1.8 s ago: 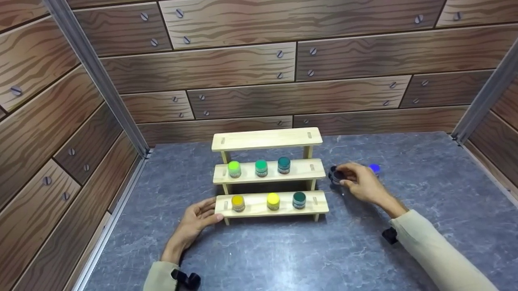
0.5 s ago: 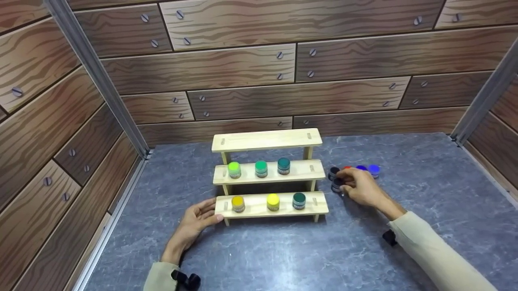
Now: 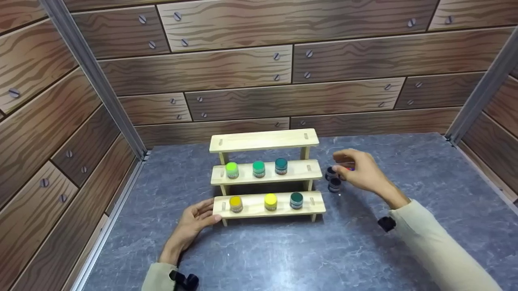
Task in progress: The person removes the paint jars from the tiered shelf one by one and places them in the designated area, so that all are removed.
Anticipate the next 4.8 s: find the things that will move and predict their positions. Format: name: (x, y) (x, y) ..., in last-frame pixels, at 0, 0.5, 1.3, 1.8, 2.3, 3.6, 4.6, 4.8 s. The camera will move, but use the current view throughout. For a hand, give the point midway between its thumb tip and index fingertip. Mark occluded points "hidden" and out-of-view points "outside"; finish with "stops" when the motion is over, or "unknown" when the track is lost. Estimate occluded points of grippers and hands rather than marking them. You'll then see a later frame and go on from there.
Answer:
teal paint jar: (281, 166) (281, 166) (281, 166) (281, 166) (285, 164) (325, 160) (349, 175) (350, 178)
right hand: (338, 165) (317, 162) (291, 167) (285, 168) (289, 166) (328, 162) (352, 176) (353, 179)

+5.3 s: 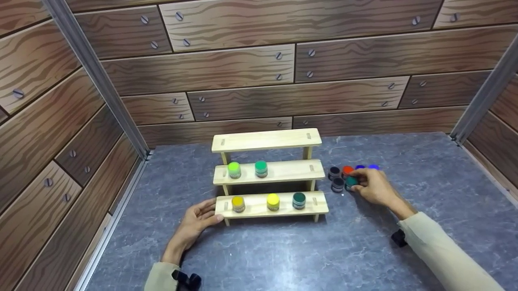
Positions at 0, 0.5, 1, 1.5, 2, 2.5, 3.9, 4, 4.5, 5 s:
green paint jar: (261, 168) (261, 168) (261, 168) (261, 168) (261, 168) (261, 168) (263, 168) (266, 167) (286, 163) (308, 159)
right hand: (355, 184) (354, 185) (354, 178) (337, 165) (310, 165) (288, 168) (269, 170) (272, 169) (292, 165) (313, 162)

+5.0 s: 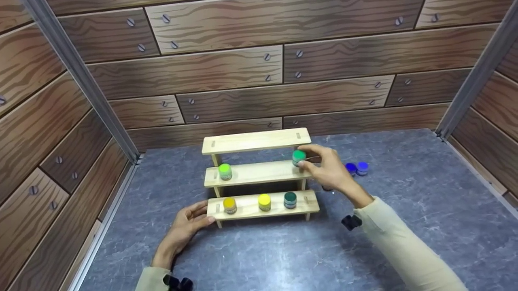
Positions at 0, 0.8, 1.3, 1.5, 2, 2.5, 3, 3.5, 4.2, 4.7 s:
green paint jar: (299, 158) (334, 163) (350, 168) (354, 171) (355, 178) stops
right hand: (304, 161) (339, 164) (354, 169) (357, 172) (358, 178) (358, 182) (358, 181) (344, 165) (300, 160) (270, 162)

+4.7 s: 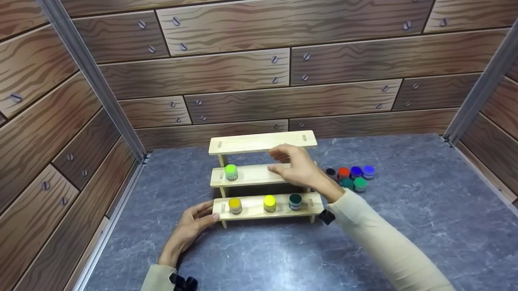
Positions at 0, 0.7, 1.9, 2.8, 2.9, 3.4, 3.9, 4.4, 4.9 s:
lime green paint jar: (231, 171) (231, 171) (240, 168) (282, 162) (285, 162) (310, 159) (335, 159) (351, 160) (365, 165)
right hand: (275, 164) (245, 171) (245, 171) (285, 165) (288, 164) (313, 162) (338, 162) (353, 162) (367, 165)

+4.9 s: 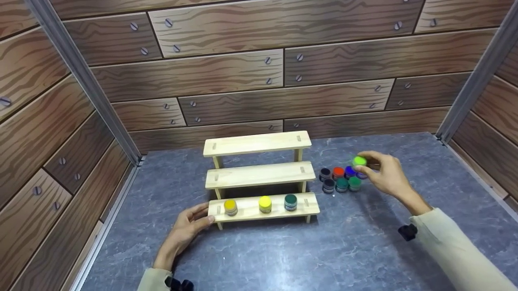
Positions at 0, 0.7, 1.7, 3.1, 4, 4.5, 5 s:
lime green paint jar: (359, 164) (368, 175) (367, 182) stops
right hand: (361, 165) (371, 175) (370, 177) (321, 188) (312, 193) (298, 201) (296, 205)

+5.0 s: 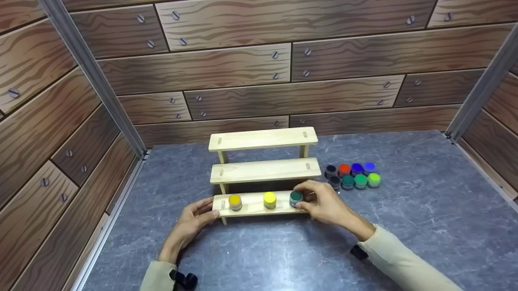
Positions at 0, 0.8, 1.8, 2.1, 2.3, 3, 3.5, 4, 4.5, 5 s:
dark green paint jar: (296, 199) (313, 191) (336, 185) (340, 187) (341, 189) (343, 192) stops
right hand: (301, 201) (317, 193) (341, 186) (344, 188) (346, 191) (348, 193) (350, 194) (350, 190) (322, 189) (291, 195)

